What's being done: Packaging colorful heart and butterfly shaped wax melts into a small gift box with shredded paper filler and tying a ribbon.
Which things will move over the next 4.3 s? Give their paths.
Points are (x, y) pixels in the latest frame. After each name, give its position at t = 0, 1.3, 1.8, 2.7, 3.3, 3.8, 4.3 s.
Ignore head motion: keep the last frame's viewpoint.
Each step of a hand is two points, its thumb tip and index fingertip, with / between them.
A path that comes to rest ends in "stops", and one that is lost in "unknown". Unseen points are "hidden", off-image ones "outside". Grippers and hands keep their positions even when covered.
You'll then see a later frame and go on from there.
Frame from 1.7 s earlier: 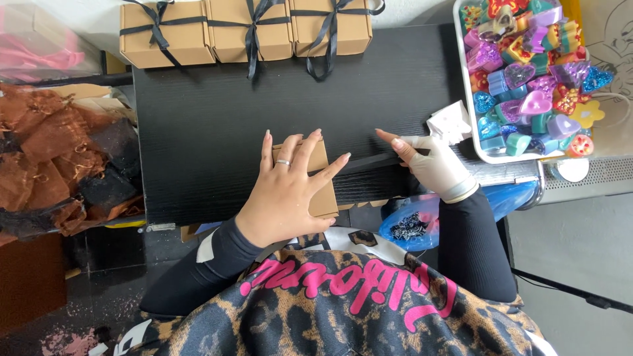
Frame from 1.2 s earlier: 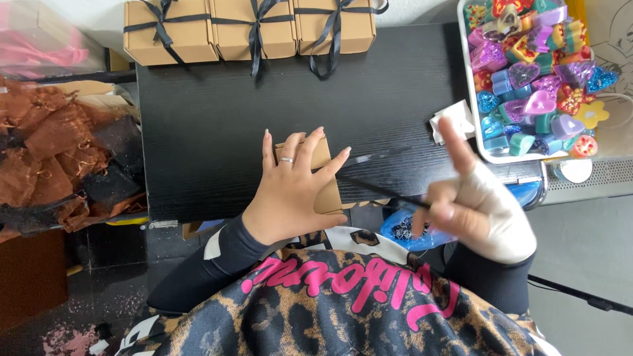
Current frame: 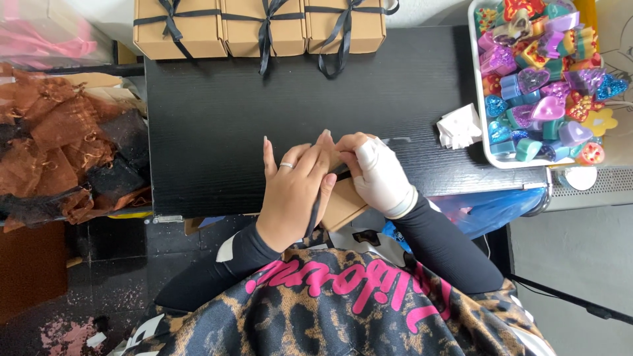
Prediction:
small brown cardboard gift box: (331, 193) (348, 187) (383, 204) (398, 140) (326, 162) (319, 153) (319, 149)
black satin ribbon: (321, 193) (343, 193) (365, 200) (381, 177) (327, 185) (317, 168) (316, 159)
left hand: (334, 175)/(325, 135) (327, 170)/(329, 140) (292, 179)/(312, 167) (338, 223)/(351, 229) (327, 207)/(323, 173) (306, 173)/(313, 153) (310, 162)/(315, 152)
right hand: (344, 155)/(343, 146) (377, 208)/(378, 224) (425, 213)/(412, 224) (413, 191)/(390, 187) (363, 210)/(359, 217) (349, 201)/(348, 211) (343, 192)/(344, 206)

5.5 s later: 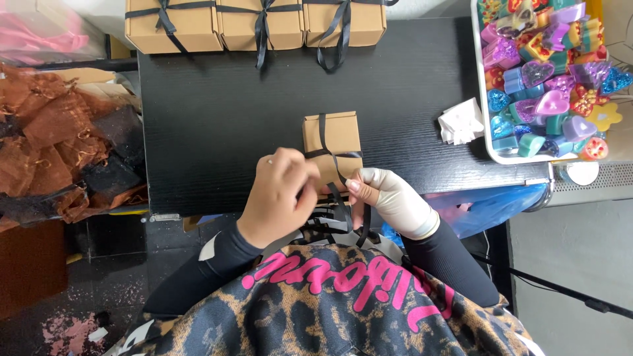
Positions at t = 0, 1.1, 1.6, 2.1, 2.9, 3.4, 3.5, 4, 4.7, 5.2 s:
small brown cardboard gift box: (333, 150) (332, 168) (341, 171) (340, 172) (343, 167) (338, 163) (338, 167) (339, 168) (341, 173) (340, 167)
black satin ribbon: (331, 168) (330, 170) (337, 175) (337, 178) (342, 175) (339, 178) (342, 177) (338, 172) (335, 180) (333, 174)
left hand: (312, 179)/(309, 165) (294, 82)/(298, 77) (322, 151)/(318, 148) (335, 185)/(332, 180) (337, 177)/(342, 136) (343, 164)/(371, 145) (347, 190)/(377, 150) (338, 197)/(317, 143) (298, 198)/(281, 207) (302, 204)/(297, 196)
right hand: (351, 182)/(354, 202) (370, 195)/(392, 206) (376, 193)/(397, 203) (380, 181)/(387, 202) (336, 202)/(348, 194) (377, 265)/(376, 258) (394, 237)/(391, 243) (406, 194)/(373, 187) (364, 198)/(347, 178) (351, 192)/(336, 174)

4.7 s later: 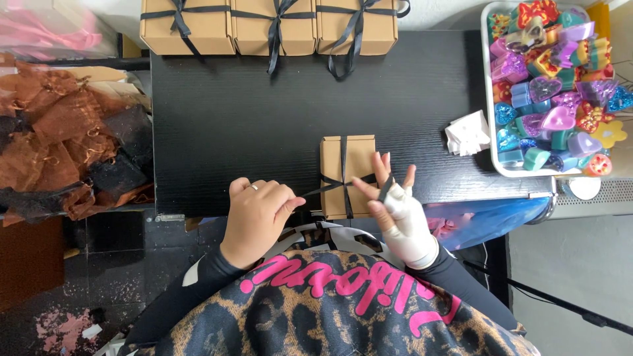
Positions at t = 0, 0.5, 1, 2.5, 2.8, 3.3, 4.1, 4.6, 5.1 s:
small brown cardboard gift box: (349, 176) (348, 171) (345, 170) (338, 170) (337, 169) (339, 167) (351, 184) stops
black satin ribbon: (343, 183) (341, 177) (338, 177) (330, 176) (329, 176) (340, 174) (349, 189) (347, 184) (353, 190)
left hand: (305, 200)/(288, 208) (310, 206)/(304, 198) (309, 184)/(306, 187) (268, 187)/(276, 209) (288, 200)/(295, 194) (330, 179)/(344, 163) (342, 189)/(342, 184) (342, 187)/(361, 170) (347, 183)/(358, 177)
right hand: (372, 202)/(355, 182) (357, 196)/(344, 178) (350, 198)/(338, 176) (343, 197)/(333, 174) (344, 196)/(334, 173) (345, 198)/(336, 176) (418, 168)/(394, 185) (339, 248)/(354, 254) (377, 239)/(390, 214)

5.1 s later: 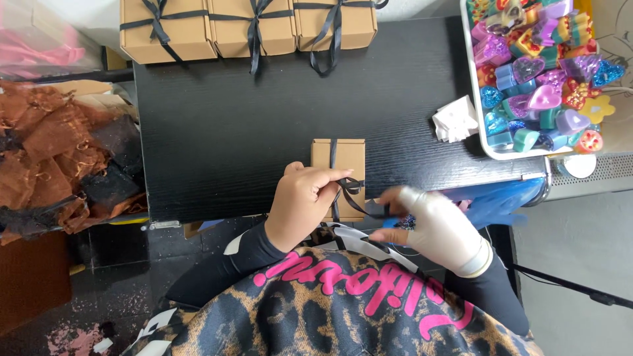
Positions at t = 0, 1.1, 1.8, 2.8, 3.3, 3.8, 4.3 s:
small brown cardboard gift box: (337, 179) (337, 179) (337, 179) (337, 179) (337, 177) (340, 172) (347, 166)
black satin ribbon: (346, 188) (343, 194) (340, 194) (333, 190) (333, 186) (339, 181) (352, 177)
left hand: (339, 181)/(350, 175) (340, 188)/(347, 189) (337, 188)/(349, 186) (313, 188)/(300, 174) (297, 191)/(289, 182) (305, 196)/(300, 189) (336, 208)/(337, 202)
right hand: (372, 235)/(384, 209) (350, 190)/(363, 190) (350, 185)/(356, 185) (368, 189)/(375, 192) (387, 172)/(387, 180) (409, 159)/(399, 164) (364, 178)/(394, 143)

